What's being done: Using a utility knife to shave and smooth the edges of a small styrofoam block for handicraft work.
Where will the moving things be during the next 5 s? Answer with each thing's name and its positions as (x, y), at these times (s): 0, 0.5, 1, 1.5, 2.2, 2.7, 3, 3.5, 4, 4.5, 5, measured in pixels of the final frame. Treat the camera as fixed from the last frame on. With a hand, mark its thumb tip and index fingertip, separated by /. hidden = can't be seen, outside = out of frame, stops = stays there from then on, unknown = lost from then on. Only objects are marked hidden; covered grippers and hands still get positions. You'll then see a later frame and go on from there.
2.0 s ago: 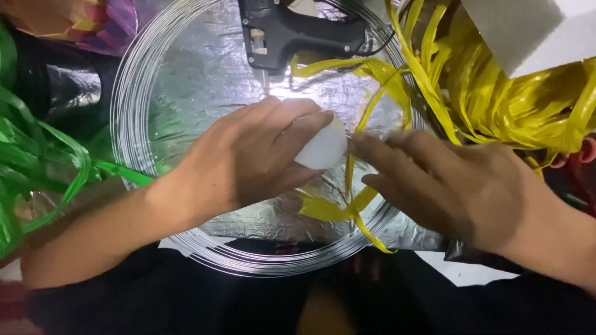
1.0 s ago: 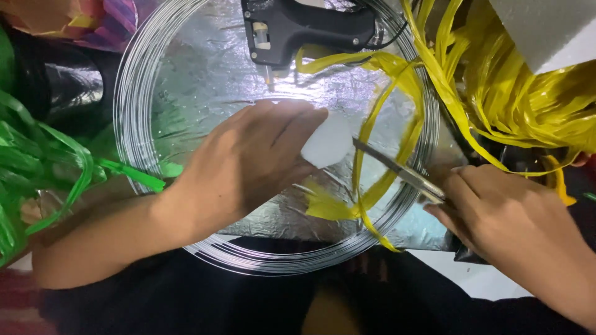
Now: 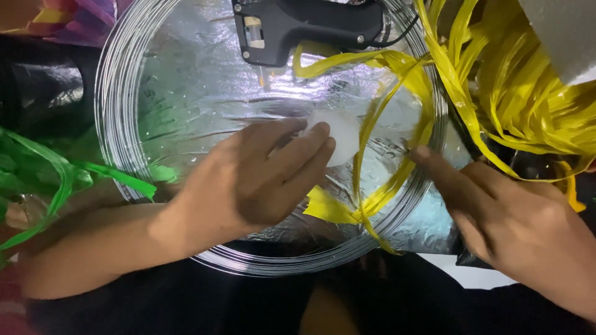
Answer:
utility knife: (412, 157) (409, 156) (405, 156) (402, 155) (403, 154) (399, 153) (397, 154) (401, 158) (396, 154) (387, 152) (393, 157)
left hand: (324, 163)/(324, 150) (325, 154)/(325, 139) (318, 147)/(326, 141) (322, 152)/(330, 139) (314, 143)/(330, 145) (316, 146)/(328, 143) (314, 145)/(329, 141) (316, 143)/(329, 142) (314, 145)/(332, 138) (319, 143)/(333, 138) (323, 137)/(338, 136)
right hand: (458, 197)/(419, 153) (450, 198)/(415, 150) (448, 201)/(412, 156) (445, 203)/(411, 156) (451, 206)/(411, 156) (445, 201)/(405, 151) (446, 203)/(406, 152) (447, 207)/(409, 155) (440, 208)/(405, 157) (433, 205)/(398, 155) (447, 210)/(403, 161)

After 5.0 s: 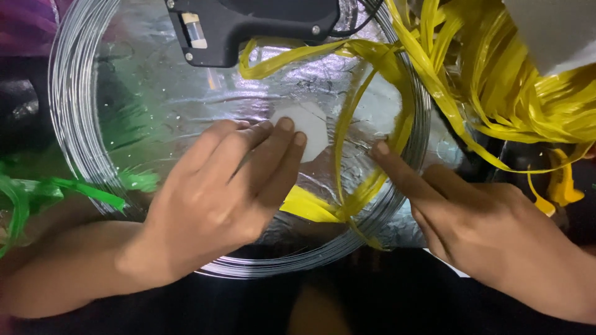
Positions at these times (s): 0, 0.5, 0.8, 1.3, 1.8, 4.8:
small white styrofoam block: (301, 132) (300, 132) (301, 131) (301, 130) (296, 135) (269, 158)
utility knife: (371, 152) (357, 140) (355, 139) (366, 144) (405, 159) (374, 152)
left hand: (283, 140)/(298, 137) (282, 140)/(298, 136) (280, 140)/(298, 136) (270, 138)/(296, 134) (287, 152)/(288, 145) (286, 201)/(276, 129)
right hand: (430, 205)/(380, 156) (415, 188)/(369, 144) (431, 191)/(365, 142) (420, 191)/(375, 144) (454, 207)/(421, 163) (407, 163)/(400, 106)

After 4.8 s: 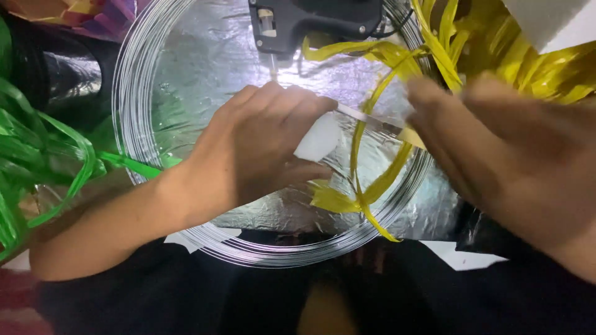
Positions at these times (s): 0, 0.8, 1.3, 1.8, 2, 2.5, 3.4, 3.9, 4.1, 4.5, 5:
small white styrofoam block: (317, 136) (332, 124) (336, 119) stops
utility knife: (406, 134) (417, 145) (394, 139) (390, 140) (390, 140) (396, 143) (398, 144) (392, 138) (386, 133) (395, 143) (383, 137)
left hand: (327, 176)/(327, 109) (335, 158)/(308, 132) (331, 145)/(328, 120) (322, 132)/(330, 120) (321, 130)/(330, 119) (327, 134)/(330, 120) (324, 125)/(331, 119) (320, 129)/(330, 119) (321, 131)/(329, 120) (321, 129)/(329, 117) (320, 127)/(332, 114)
right hand: (434, 143)/(432, 93) (451, 180)/(430, 138) (440, 176)/(404, 141) (434, 178)/(401, 144) (426, 181)/(402, 144) (431, 186)/(405, 149) (430, 189)/(406, 149) (435, 182)/(402, 141) (431, 175)/(397, 136) (429, 195)/(403, 144) (449, 182)/(392, 144)

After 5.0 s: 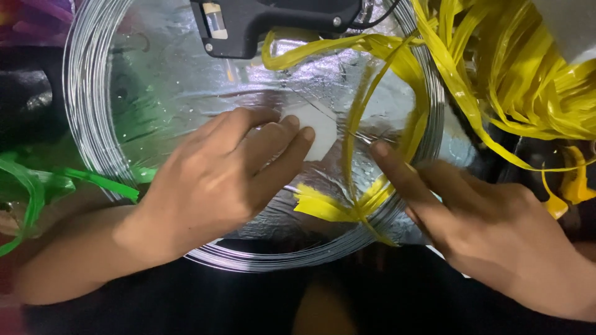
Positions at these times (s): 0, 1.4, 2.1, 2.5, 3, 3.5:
utility knife: (372, 143) (372, 147) (371, 143) (381, 152) (407, 164) (385, 154)
styrofoam offcut: hidden hidden (326, 107) (326, 107) (332, 96) (340, 120)
left hand: (291, 141)/(302, 129) (299, 142)/(302, 130) (305, 145)/(303, 129) (303, 145)/(302, 128) (293, 152)/(306, 127) (291, 152)/(304, 125)
right hand: (446, 195)/(379, 155) (464, 200)/(383, 154) (467, 195)/(381, 151) (470, 203)/(386, 160) (445, 202)/(410, 175) (458, 195)/(384, 161)

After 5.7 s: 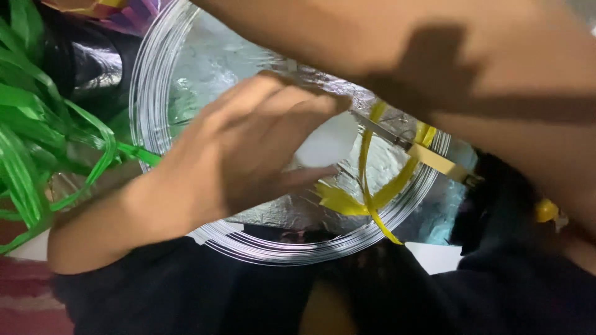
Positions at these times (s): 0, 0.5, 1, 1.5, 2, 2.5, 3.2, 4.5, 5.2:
small white styrofoam block: (327, 140) (260, 171) (269, 170) (321, 154) (326, 161) (332, 160) (322, 147) (359, 121) (358, 121)
utility knife: (419, 153) (419, 153) (419, 153) (419, 153) (419, 153) (419, 153) (419, 153) (417, 133) (414, 133)
left hand: (330, 166)/(334, 102) (259, 197)/(263, 143) (266, 183)/(251, 136) (314, 174)/(297, 114) (309, 173)/(312, 118) (316, 180)/(326, 121) (329, 175)/(326, 141) (350, 129)/(357, 120) (346, 128)/(360, 117)

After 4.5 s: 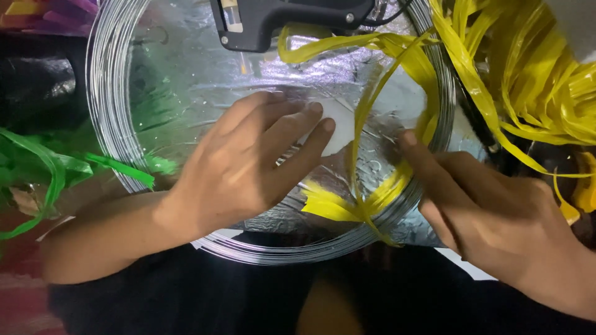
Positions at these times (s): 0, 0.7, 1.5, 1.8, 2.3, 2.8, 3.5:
left hand: (322, 134)/(324, 128) (318, 132)/(328, 124) (317, 130)/(325, 121) (315, 127)/(327, 122) (313, 122)/(328, 125) (326, 131)/(328, 123) (320, 128)/(321, 128)
right hand: (423, 201)/(407, 143) (424, 199)/(409, 143) (425, 203)/(410, 143) (439, 197)/(402, 149) (430, 203)/(404, 153) (429, 206)/(404, 150) (438, 193)/(402, 147)

